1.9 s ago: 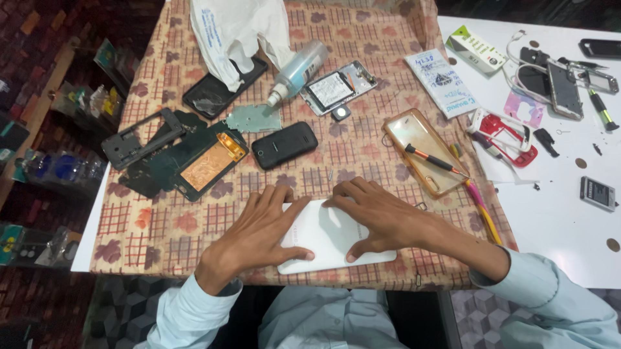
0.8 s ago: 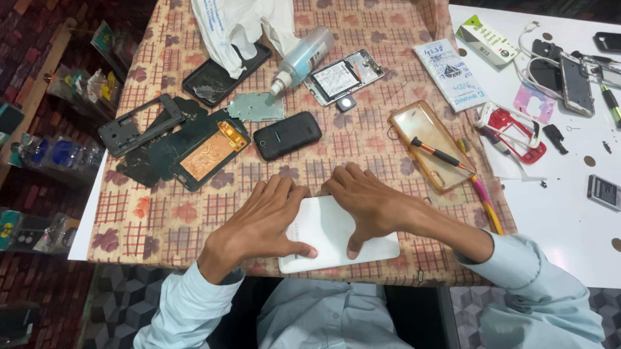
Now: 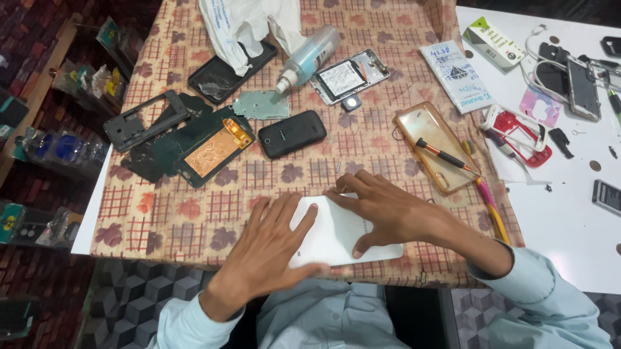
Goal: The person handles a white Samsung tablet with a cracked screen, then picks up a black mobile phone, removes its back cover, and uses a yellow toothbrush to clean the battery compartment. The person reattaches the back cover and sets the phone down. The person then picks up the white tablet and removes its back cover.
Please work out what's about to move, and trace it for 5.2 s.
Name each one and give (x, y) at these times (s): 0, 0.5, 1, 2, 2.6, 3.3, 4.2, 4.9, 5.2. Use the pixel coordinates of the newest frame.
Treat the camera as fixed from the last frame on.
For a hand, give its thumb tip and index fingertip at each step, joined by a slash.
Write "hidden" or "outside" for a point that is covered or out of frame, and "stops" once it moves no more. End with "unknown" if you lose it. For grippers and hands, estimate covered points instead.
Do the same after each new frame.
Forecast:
white Samsung tablet: (340, 232) (341, 229) (333, 228) (273, 182) (265, 167) stops
black mobile phone: (292, 134) (292, 134) (292, 134) (292, 134) (279, 116) (282, 114) (348, 131) (359, 206) (360, 209)
black phone back cover: (286, 136) (286, 136) (286, 136) (286, 136) (272, 118) (274, 115) (339, 130) (348, 206) (349, 208)
left hand: (325, 272)/(309, 205) (321, 270)/(314, 202) (309, 271)/(306, 206) (257, 224)/(252, 189) (250, 208)/(248, 180) (250, 207)/(248, 178) (258, 212)/(251, 173) (340, 232)/(335, 187) (344, 233)/(339, 192)
right hand: (361, 258)/(325, 190) (387, 278)/(357, 203) (391, 261)/(356, 207) (330, 202)/(295, 162) (295, 155)/(284, 121) (292, 132)/(278, 105) (352, 141)/(352, 114) (359, 212)/(358, 188) (381, 238)/(378, 191)

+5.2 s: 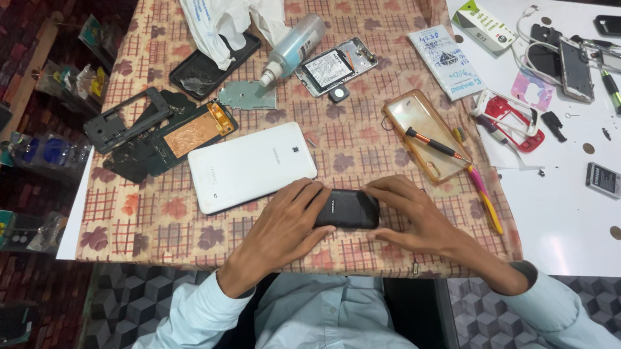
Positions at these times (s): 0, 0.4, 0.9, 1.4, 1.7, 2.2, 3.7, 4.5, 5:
black mobile phone: (342, 208) (345, 210) (346, 211) (346, 209) (346, 210) (343, 210) (356, 203) (341, 204) (339, 205)
black phone back cover: (335, 207) (344, 210) (342, 211) (344, 210) (340, 210) (288, 207) (272, 221) stops
left hand: (333, 231)/(327, 190) (348, 231)/(352, 195) (341, 233)/(343, 196) (339, 233)/(347, 199) (337, 236)/(345, 200) (279, 222)/(284, 185) (328, 215)/(325, 175) (322, 198)/(319, 168) (316, 197)/(318, 167)
right hand: (372, 234)/(367, 188) (373, 233)/(371, 190) (373, 235)/(369, 200) (374, 233)/(368, 201) (373, 234)/(367, 200) (372, 233)/(368, 198) (387, 186)/(371, 204) (371, 219)/(353, 198) (375, 218)/(357, 201)

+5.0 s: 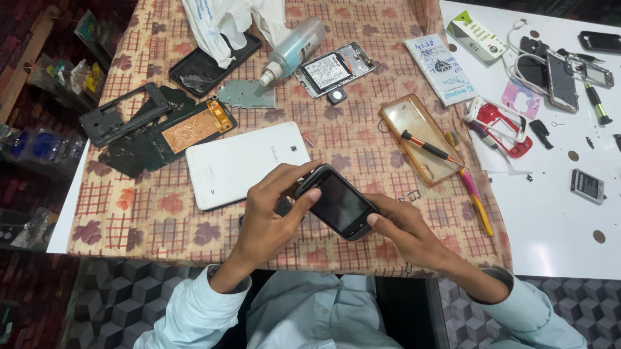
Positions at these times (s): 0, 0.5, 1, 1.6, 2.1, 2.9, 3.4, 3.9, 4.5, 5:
black mobile phone: (338, 202) (339, 191) (337, 202) (337, 199) (335, 200) (342, 197) (341, 197) (341, 197) (344, 194) (342, 189)
black phone back cover: (276, 210) (276, 210) (276, 210) (276, 210) (276, 210) (281, 220) (271, 223) (273, 219) (309, 209) (340, 200)
left hand: (316, 193)/(319, 164) (321, 200)/(315, 160) (305, 205)/(298, 196) (308, 229)/(319, 186) (321, 230)/(324, 181) (301, 235)/(296, 193) (285, 241)/(273, 201) (281, 242)/(271, 199) (313, 232)/(308, 181) (327, 219)/(327, 185)
right hand: (372, 216)/(354, 200) (369, 217)/(352, 198) (364, 220)/(353, 193) (358, 214)/(351, 181) (355, 220)/(349, 181) (361, 217)/(357, 176) (340, 215)/(332, 177) (340, 219)/(332, 185) (344, 231)/(333, 174) (356, 204)/(353, 198)

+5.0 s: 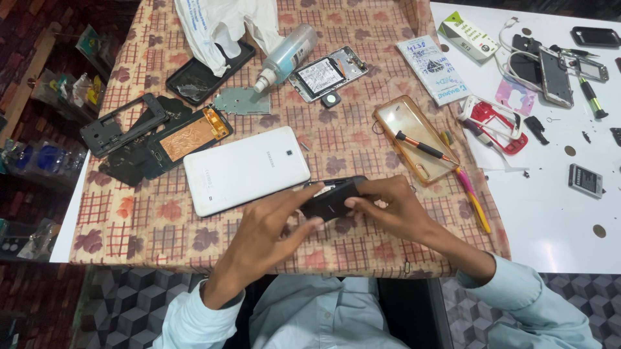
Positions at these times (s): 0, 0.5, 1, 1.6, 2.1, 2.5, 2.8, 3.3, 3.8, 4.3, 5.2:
black phone back cover: (328, 203) (323, 194) (335, 197) stops
left hand: (320, 221)/(320, 188) (307, 194)/(309, 176) (329, 219)/(321, 182) (328, 221)/(325, 179) (330, 221)/(326, 183) (330, 220)/(327, 185) (332, 220)/(327, 186) (333, 218)/(330, 188) (336, 218)/(344, 186) (340, 220)/(347, 188) (315, 221)/(313, 194)
right hand: (350, 206)/(348, 200) (371, 220)/(360, 175) (367, 216)/(358, 175) stops

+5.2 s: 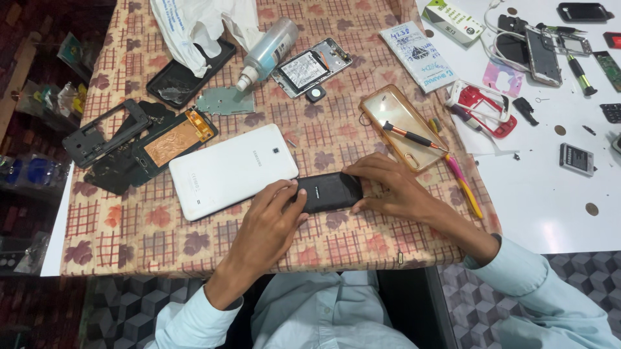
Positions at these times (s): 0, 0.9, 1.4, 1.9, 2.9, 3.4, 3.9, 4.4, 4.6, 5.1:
black mobile phone: (327, 192) (327, 192) (327, 194) (329, 201) (329, 202) (322, 203) (321, 206) stops
left hand: (305, 218)/(301, 192) (312, 219)/(307, 193) (308, 218)/(304, 184) (311, 203)/(307, 185) (307, 199)/(301, 193) (300, 198)/(295, 190) (302, 201)/(297, 193) (303, 210)/(298, 193) (305, 209)/(300, 193) (307, 215)/(304, 185)
right hand: (356, 212)/(345, 171) (347, 216)/(336, 177) (354, 213)/(345, 173) (349, 206)/(346, 188) (348, 201)/(341, 186) (357, 201)/(344, 181) (356, 203)/(343, 184) (356, 203)/(344, 186) (354, 209)/(339, 179) (345, 231)/(333, 185)

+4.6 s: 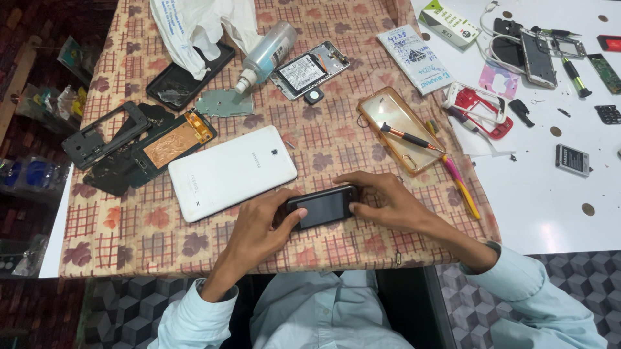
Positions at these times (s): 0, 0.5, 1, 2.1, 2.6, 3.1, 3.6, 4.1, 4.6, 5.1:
left hand: (304, 210)/(299, 195) (306, 216)/(303, 187) (309, 235)/(302, 187) (302, 210)/(301, 190) (307, 216)/(302, 192) (302, 216)/(301, 203) (304, 210)/(297, 192) (316, 224)/(305, 181) (318, 227)/(312, 189) (322, 229)/(324, 196)
right hand: (353, 209)/(337, 180) (344, 232)/(331, 186) (341, 231)/(331, 185) (338, 213)/(336, 190) (340, 208)/(338, 190) (337, 209)/(335, 194) (327, 209)/(332, 197) (341, 203)/(338, 180) (338, 221)/(330, 184) (348, 226)/(336, 183)

